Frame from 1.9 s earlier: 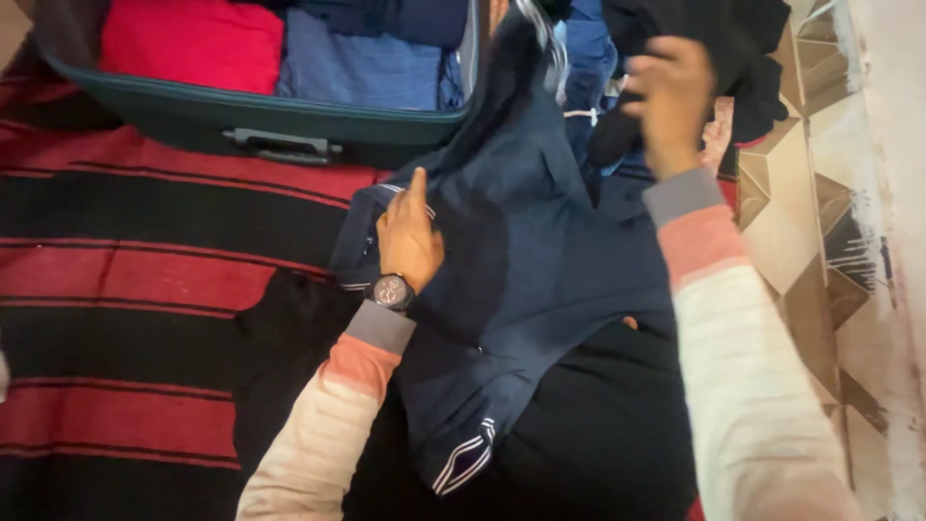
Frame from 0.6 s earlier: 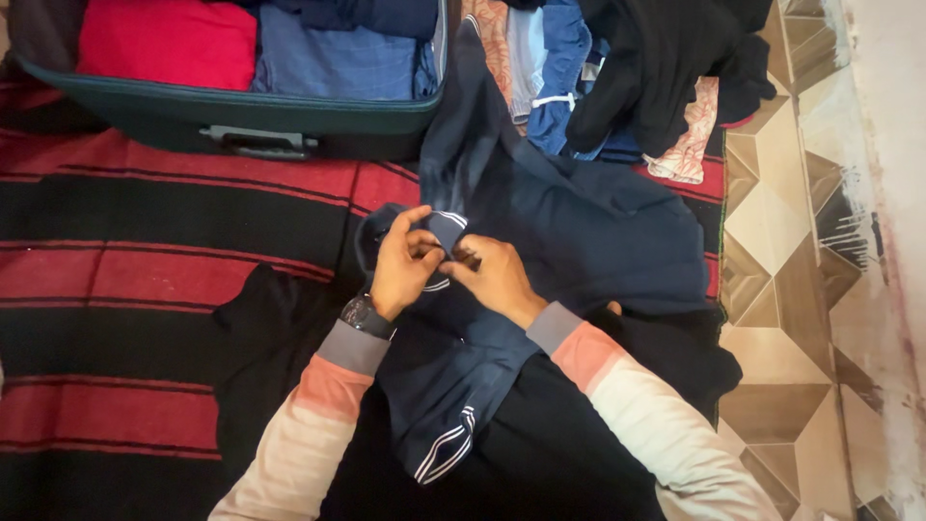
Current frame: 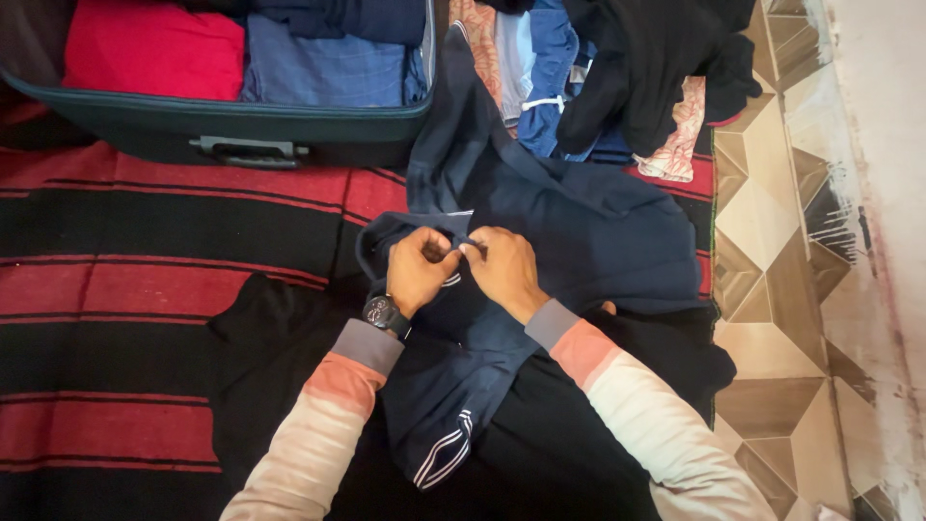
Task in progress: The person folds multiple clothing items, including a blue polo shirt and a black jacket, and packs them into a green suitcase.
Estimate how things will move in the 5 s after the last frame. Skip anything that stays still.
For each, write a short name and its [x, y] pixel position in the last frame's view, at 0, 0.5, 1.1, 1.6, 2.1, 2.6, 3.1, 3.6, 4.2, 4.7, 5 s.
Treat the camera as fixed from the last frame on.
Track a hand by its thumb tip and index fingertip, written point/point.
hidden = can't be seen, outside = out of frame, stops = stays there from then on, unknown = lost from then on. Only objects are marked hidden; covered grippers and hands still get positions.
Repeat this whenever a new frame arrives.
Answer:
right hand: [464, 245]/[473, 243] [464, 241]/[464, 244] [465, 244]/[466, 245] [467, 249]/[473, 233] [473, 240]/[478, 226] [474, 236]/[473, 217] [465, 242]/[472, 237] stops

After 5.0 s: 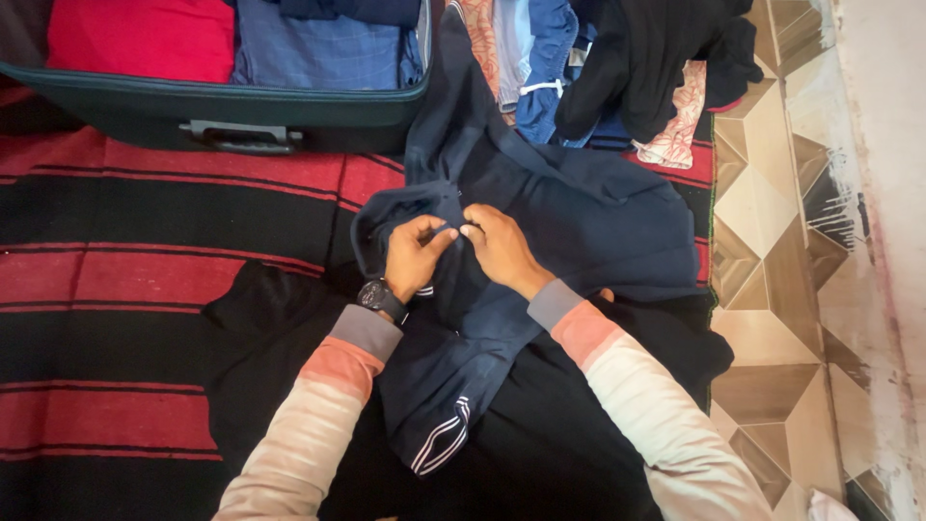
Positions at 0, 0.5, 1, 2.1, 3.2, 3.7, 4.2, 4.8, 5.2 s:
left hand: [454, 234]/[448, 230] [446, 232]/[447, 231] [446, 233]/[447, 230] [413, 227]/[408, 212] [435, 229]/[418, 213] [416, 215]/[397, 226] [389, 202]/[379, 211] [378, 202]/[376, 193] [367, 192]/[373, 203]
right hand: [465, 228]/[468, 220] [461, 230]/[463, 222] [462, 233]/[469, 229] [495, 222]/[495, 225] [502, 184]/[513, 176] [537, 172]/[529, 163] [543, 174]/[534, 166] [477, 261]/[473, 247] [477, 219]/[482, 210]

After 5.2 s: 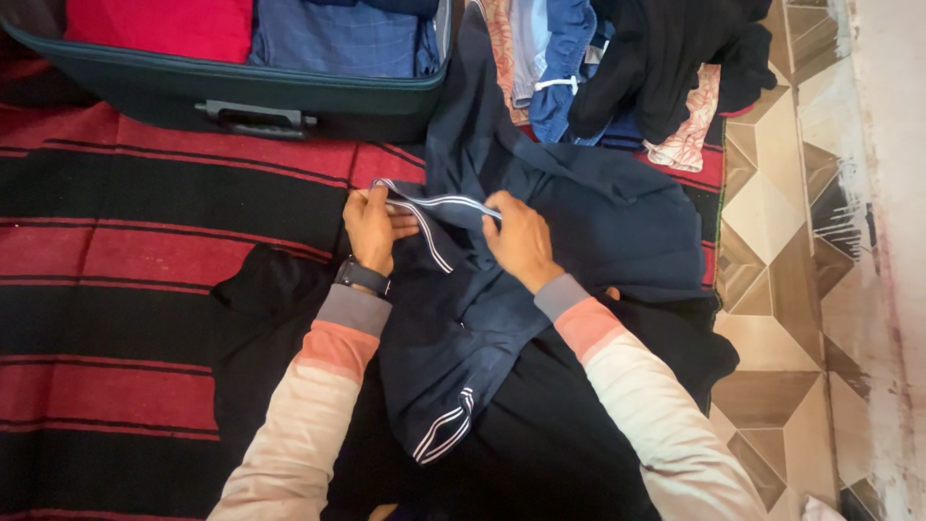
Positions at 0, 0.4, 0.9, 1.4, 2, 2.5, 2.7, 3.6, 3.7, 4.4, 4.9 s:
navy polo shirt with white-striped trim: [518, 239] [519, 240] [517, 242] [517, 244] [515, 246] [497, 243] [509, 232] [509, 228] [505, 226] [489, 238] [481, 268]
left hand: [379, 184]/[384, 196] [408, 191]/[403, 194] [377, 189]/[367, 189] [396, 190]/[390, 190] [463, 234]/[456, 190] [358, 180]/[344, 157] [435, 214]/[431, 180] [449, 243]/[444, 208] [451, 252]/[451, 212] [448, 219]/[418, 171] [419, 188]/[401, 169]
right hand: [488, 216]/[494, 207] [450, 265]/[463, 241] [480, 229]/[481, 224] [472, 221]/[488, 209] [479, 218]/[478, 209] [516, 246]/[519, 217] [573, 202]/[583, 181] [580, 175]/[582, 170] [562, 199]/[562, 188] [578, 240]/[572, 241] [569, 290]/[552, 282]

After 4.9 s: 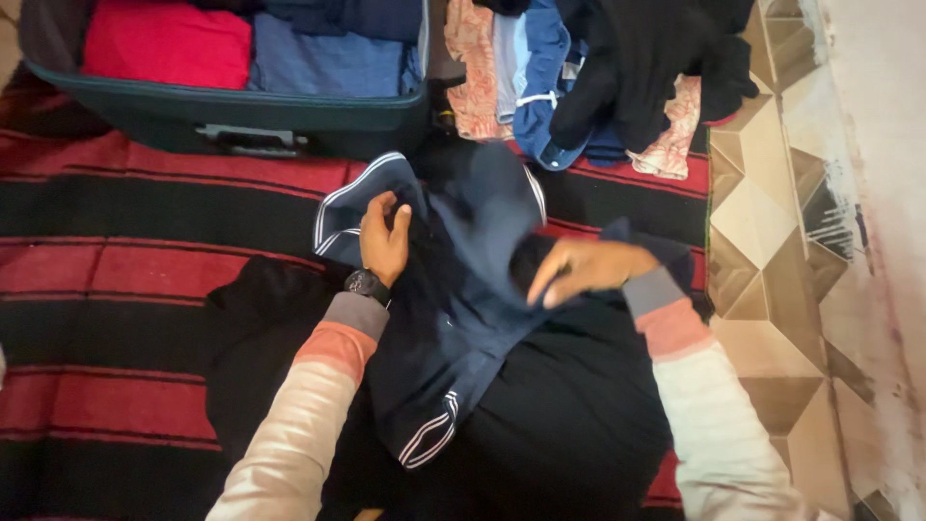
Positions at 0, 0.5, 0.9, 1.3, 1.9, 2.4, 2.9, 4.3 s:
navy polo shirt with white-striped trim: [470, 282] [474, 283] [473, 286] [458, 299] [479, 291] [482, 244] [483, 245] [485, 219]
left hand: [409, 209]/[392, 192] [437, 245]/[426, 206] [378, 201]/[368, 194] [346, 196]/[323, 182] [405, 254]/[400, 232] [382, 223]/[376, 204] [438, 266]/[400, 205] [420, 256]/[411, 214]
right hand: [555, 299]/[540, 293] [510, 240]/[526, 208] [513, 243]/[505, 224] [503, 278]/[488, 257] [629, 261]/[640, 247] [689, 191]/[691, 183] [616, 219]/[640, 189] [576, 227]/[577, 220]

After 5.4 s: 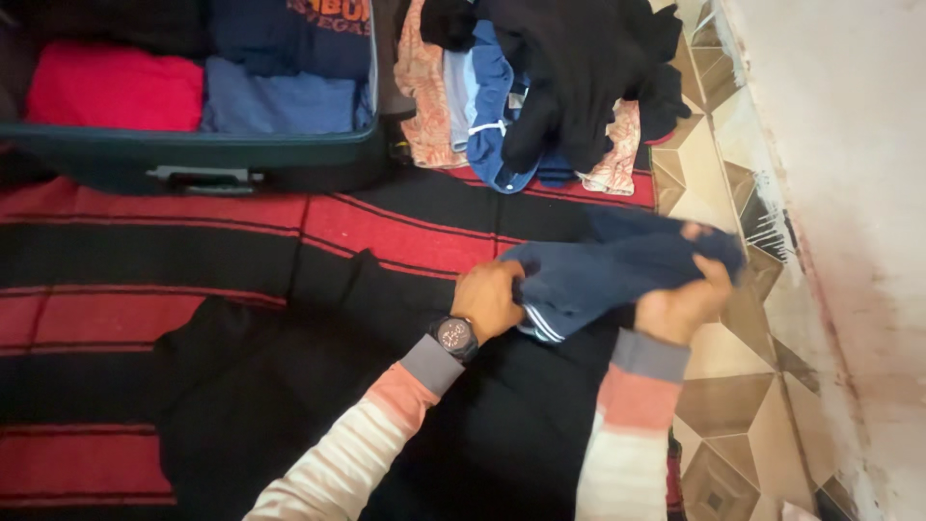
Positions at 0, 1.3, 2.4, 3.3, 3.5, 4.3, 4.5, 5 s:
navy polo shirt with white-striped trim: [600, 275] [535, 46] stops
navy T-shirt with orange Las Vegas print: [294, 32] [294, 32] [294, 32] [303, 11] [342, 92] [455, 258] [460, 259] [437, 246]
left hand: [519, 303]/[520, 274] [420, 290]/[413, 247] [340, 67]/[334, 69] [297, 61]/[294, 62] [309, 155]/[308, 148] [403, 265]/[402, 251] [406, 271]/[410, 244] [400, 250]/[411, 237]
right hand: [703, 257]/[717, 231] [483, 265]/[492, 212] [445, 301]/[457, 218] [438, 299]/[455, 218] [445, 293]/[466, 219] [486, 213]/[468, 226] [498, 212]/[488, 230] [442, 251]/[461, 207]

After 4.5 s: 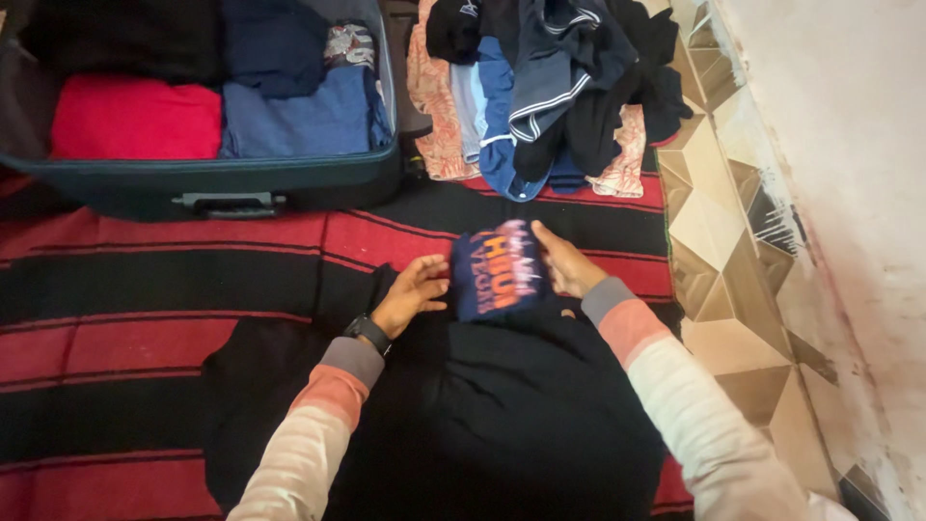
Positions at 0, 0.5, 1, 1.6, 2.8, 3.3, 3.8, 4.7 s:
navy T-shirt with orange Las Vegas print: [496, 272] [476, 261] [465, 275] [475, 266] [513, 262] [498, 267] [477, 270] [481, 269]
left hand: [442, 286]/[443, 259] [437, 267]/[443, 252] [450, 279]/[451, 261] [408, 268]/[382, 236] [434, 306]/[433, 263] [367, 269]/[359, 257] [397, 290]/[383, 249] [379, 274]/[367, 242]
right hand: [529, 225]/[517, 242] [479, 266]/[492, 221] [482, 279]/[478, 238] [556, 247]/[570, 227] [629, 260]/[631, 258] [619, 265]/[625, 265] [634, 262]/[647, 259] [657, 262]/[666, 255]

